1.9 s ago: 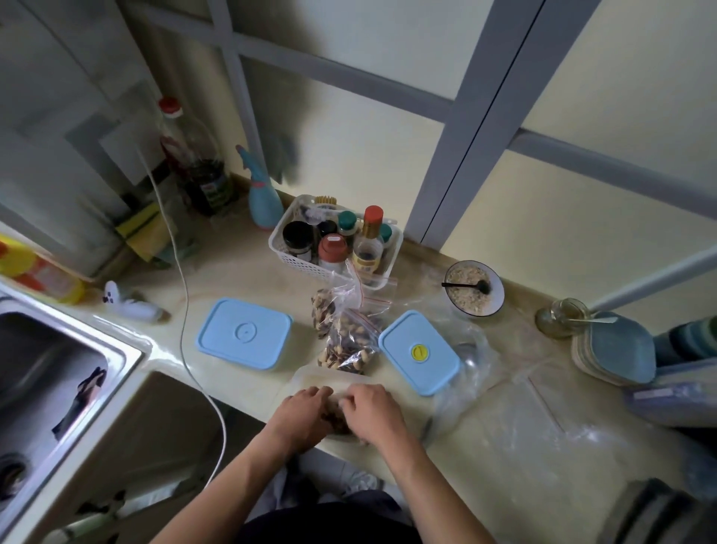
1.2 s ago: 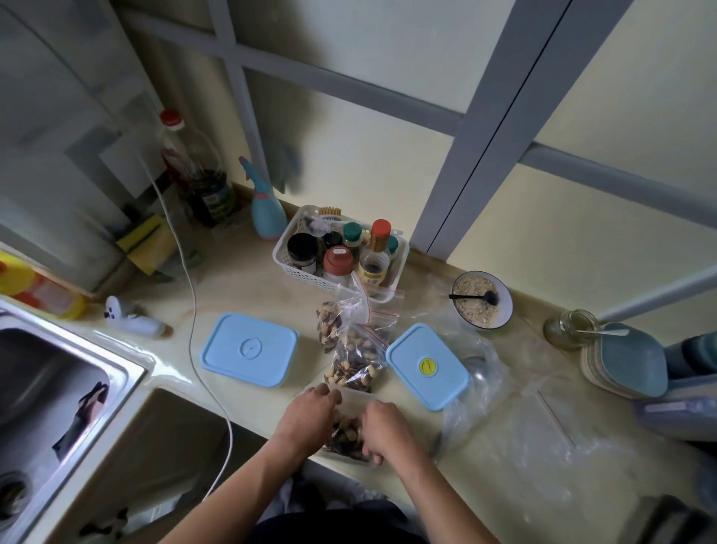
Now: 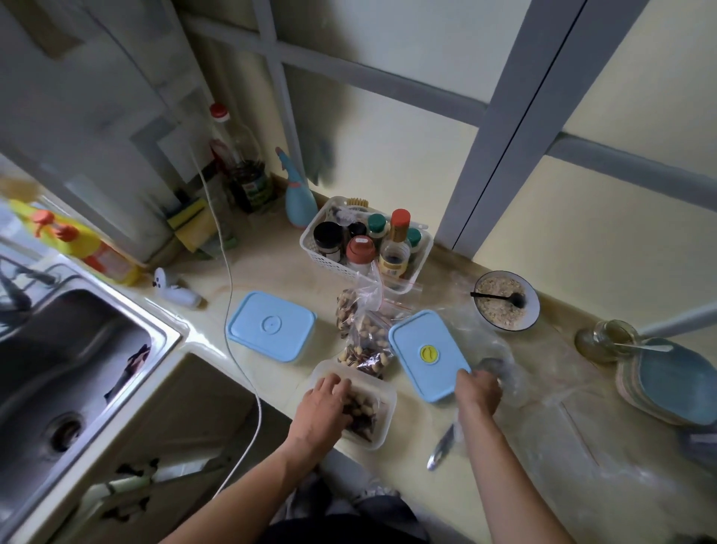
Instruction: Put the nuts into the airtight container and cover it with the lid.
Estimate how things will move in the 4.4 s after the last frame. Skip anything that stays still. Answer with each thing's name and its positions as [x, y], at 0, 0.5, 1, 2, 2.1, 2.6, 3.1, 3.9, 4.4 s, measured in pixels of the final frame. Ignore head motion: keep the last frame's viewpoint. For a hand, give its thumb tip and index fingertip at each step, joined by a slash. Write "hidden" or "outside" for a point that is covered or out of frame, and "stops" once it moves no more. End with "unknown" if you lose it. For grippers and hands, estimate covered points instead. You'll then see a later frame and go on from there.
blue lid with yellow valve: [429, 356] [384, 384] [352, 403] [348, 408] stops
left hand: [345, 415]/[348, 384] [305, 371]/[310, 386] [314, 380]/[317, 386] [306, 395]/[314, 368] [309, 403]/[318, 354] [347, 455]/[343, 367] [328, 434]/[341, 367] [330, 419]/[338, 352] [255, 356]/[272, 295]
right hand: [459, 377]/[459, 381] [426, 376]/[422, 371] [395, 390]/[389, 379] [391, 390]/[389, 384] [380, 387]/[385, 388] [364, 394]/[389, 390] [363, 397]/[389, 388] [366, 399]/[379, 379] [280, 330]/[322, 309]

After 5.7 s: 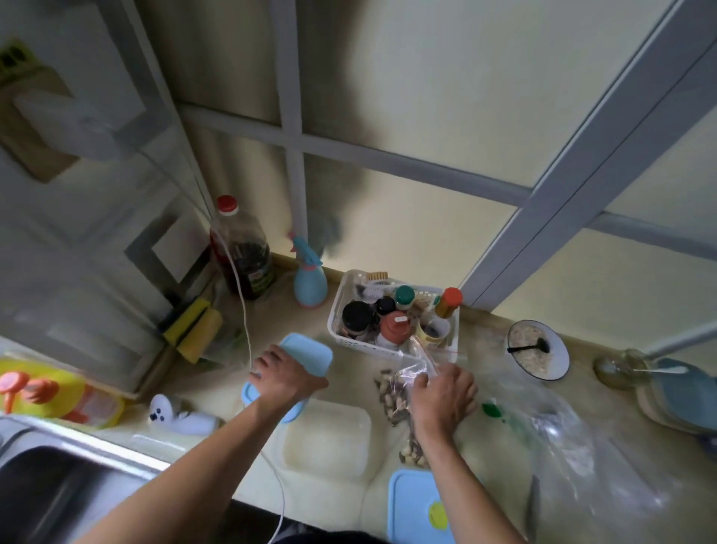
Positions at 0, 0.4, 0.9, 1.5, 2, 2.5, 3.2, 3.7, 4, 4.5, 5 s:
plain blue lid: [290, 374] [283, 356] [283, 362] [283, 362] [283, 362] [283, 362] [283, 362] [282, 363] [289, 355] [314, 400] [331, 422]
zip bag of nuts: [399, 388] [396, 383] [366, 362] [337, 395] [319, 433] [328, 453] [328, 426] [322, 426] [322, 426] [331, 446] hidden
left hand: [330, 383]/[269, 346] [320, 371]/[276, 332] [360, 359]/[370, 356] [314, 369]/[328, 386] [303, 405]/[276, 393] [319, 442]/[294, 437] [321, 428]/[304, 385] [275, 395]/[258, 403] [269, 378]/[266, 382] [273, 381]/[284, 386] [303, 417]/[290, 415]
right hand: [421, 381]/[437, 373] [406, 364]/[405, 369] [386, 336]/[382, 339] [365, 371]/[392, 351] [322, 455]/[332, 416] [349, 425]/[352, 429] [348, 427]/[347, 407] [334, 429]/[329, 412] [342, 428]/[335, 420] [377, 375]/[369, 384] [377, 406]/[375, 404]

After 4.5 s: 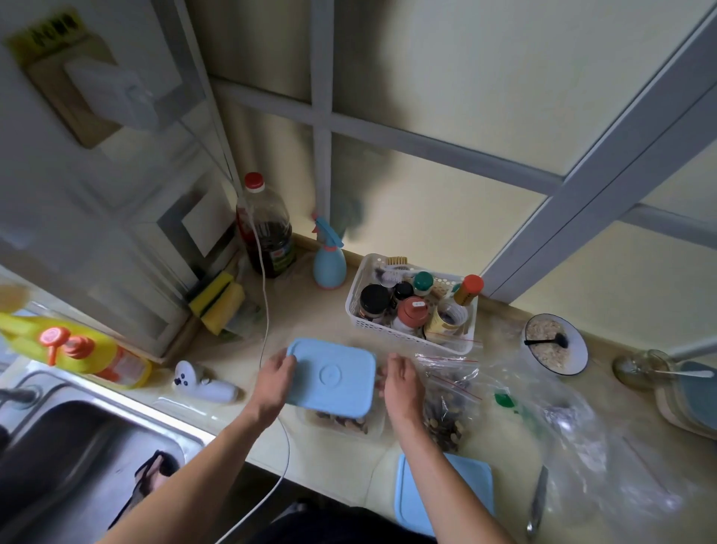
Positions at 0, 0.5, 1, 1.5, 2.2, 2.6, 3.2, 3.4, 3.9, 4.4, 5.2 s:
blue lid with yellow valve: [445, 495] [445, 495] [445, 495] [445, 495] [445, 495] [445, 495] [440, 477] [410, 436] [355, 396] [359, 341] [351, 335]
plain blue lid: [329, 377] [345, 400] [350, 400] [347, 397] [347, 400] [351, 402] [351, 402] [351, 402] [352, 389] [354, 379] [344, 361]
left hand: [291, 356]/[302, 362] [317, 393]/[305, 390] [350, 406]/[332, 350] [378, 437]/[359, 370] [376, 438]/[357, 367] [397, 433]/[387, 432] [391, 462]/[383, 464] [367, 430]/[353, 425] [323, 386]/[311, 396] [329, 341]/[332, 342] [431, 377]/[422, 341]
right hand: [392, 357]/[383, 365] [389, 388]/[389, 385] [390, 388]/[393, 391] [374, 408]/[379, 397] [384, 405]/[392, 406] [476, 439]/[470, 428] [483, 462]/[491, 460] [456, 436]/[460, 434] [380, 400]/[389, 412] [380, 359]/[383, 368] [472, 392]/[464, 400]

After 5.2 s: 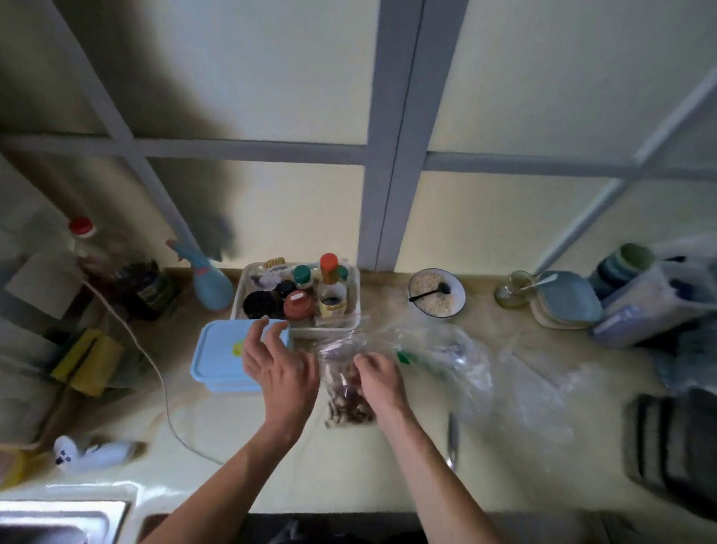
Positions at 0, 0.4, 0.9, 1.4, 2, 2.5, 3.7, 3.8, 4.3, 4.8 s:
grey lid with orange valve: [689, 449] [689, 449] [676, 450] [673, 451] [519, 343] [319, 406] [267, 438] [263, 429] [256, 414] [319, 450]
steel container: hidden outside outside outside [586, 350] [311, 432] [238, 460] [233, 450] [231, 433] [315, 464]
stack of grey-lidded steel containers: [648, 445] [648, 445] [689, 507] [692, 510] [545, 406] [294, 487] [256, 479] [257, 477] [245, 434] [245, 434]
left hand: [301, 358]/[284, 327] [566, 412]/[581, 406] outside/[681, 428] outside [537, 328]/[544, 335] [289, 389]/[304, 398] [175, 463]/[217, 473] [166, 443]/[206, 451] [183, 427]/[188, 424] [255, 478]/[257, 497]
right hand: [357, 359]/[351, 369] [595, 367]/[580, 366] outside outside [577, 315]/[547, 322] [330, 392]/[325, 397] [263, 388]/[284, 399] [270, 390]/[290, 400] [287, 404]/[305, 415] [358, 417]/[366, 428]

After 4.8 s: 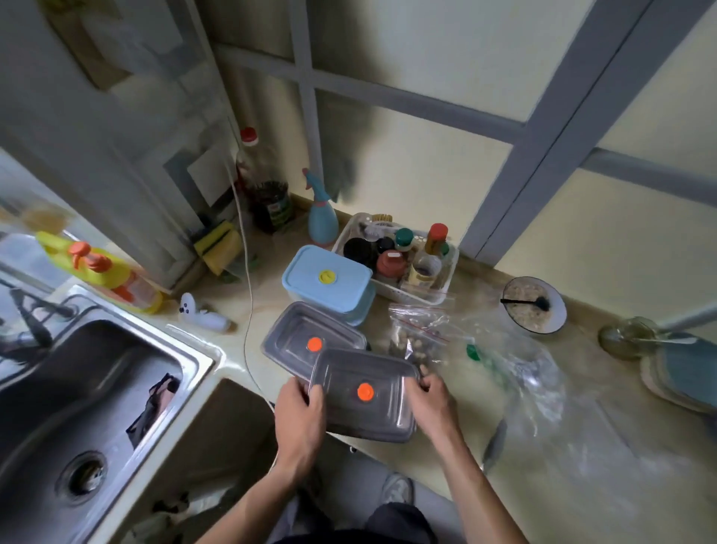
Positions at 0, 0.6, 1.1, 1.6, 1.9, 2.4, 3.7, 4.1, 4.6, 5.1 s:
zip bag of nuts: [417, 343] [417, 343] [417, 343] [417, 343] [417, 343] [417, 343] [428, 387] [415, 435] stops
grey lid with orange valve: [365, 393] [414, 424] [417, 425] [418, 424] [415, 422] [497, 396] [538, 384] [538, 384] [538, 384] [527, 377]
steel container: [365, 397] [417, 429] stops
left hand: [312, 386]/[309, 401] [352, 429]/[370, 416] [346, 456]/[377, 418] [352, 454]/[383, 423] [364, 445]/[374, 430] [378, 428]/[368, 398] [413, 349]/[413, 368] [399, 413]/[396, 395] [403, 436]/[381, 427] [391, 454]/[393, 431]
right hand: [411, 381]/[415, 393] [462, 427]/[470, 420] [357, 445]/[388, 410] [360, 447]/[385, 410] [364, 442]/[388, 419] [530, 371]/[529, 373] [459, 366]/[440, 389] [440, 409]/[433, 428] [477, 403]/[473, 406] [558, 423]/[554, 430]

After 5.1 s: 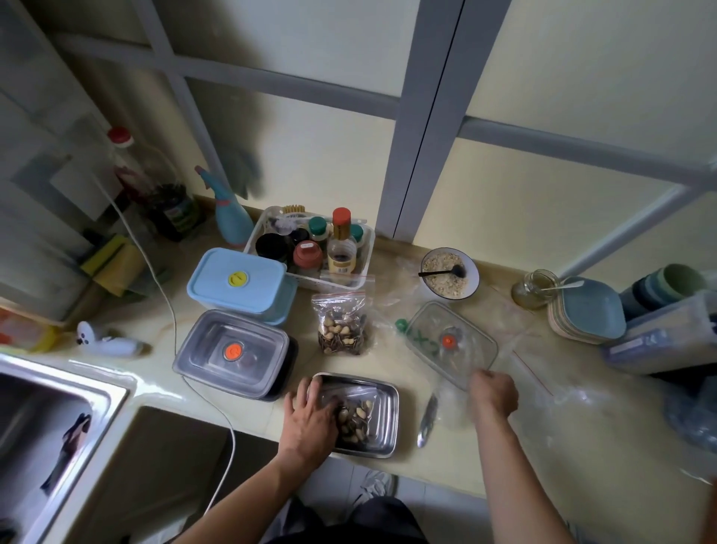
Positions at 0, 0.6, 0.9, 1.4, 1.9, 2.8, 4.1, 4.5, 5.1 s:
zip bag of nuts: [352, 417] [347, 421] [340, 428] [340, 428] [340, 428] [340, 428] hidden hidden hidden
grey lid with orange valve: [449, 342] [441, 335] [425, 344] [356, 386] [345, 412] [350, 413] [352, 410] [348, 409] [342, 414]
left hand: [327, 444]/[329, 421] [328, 397]/[320, 383] [313, 385]/[328, 337] [310, 367]/[305, 391] [318, 397]/[301, 388] [295, 394]/[299, 396] [351, 435]/[306, 392] [335, 419]/[299, 395] [195, 350]/[174, 345]
right hand: [477, 379]/[477, 386] [469, 364]/[465, 366] [466, 384]/[471, 365] [417, 387]/[402, 410] [388, 411]/[400, 419] [374, 405]/[393, 407] [351, 407]/[386, 387] [350, 410]/[380, 384] [269, 345]/[293, 340]

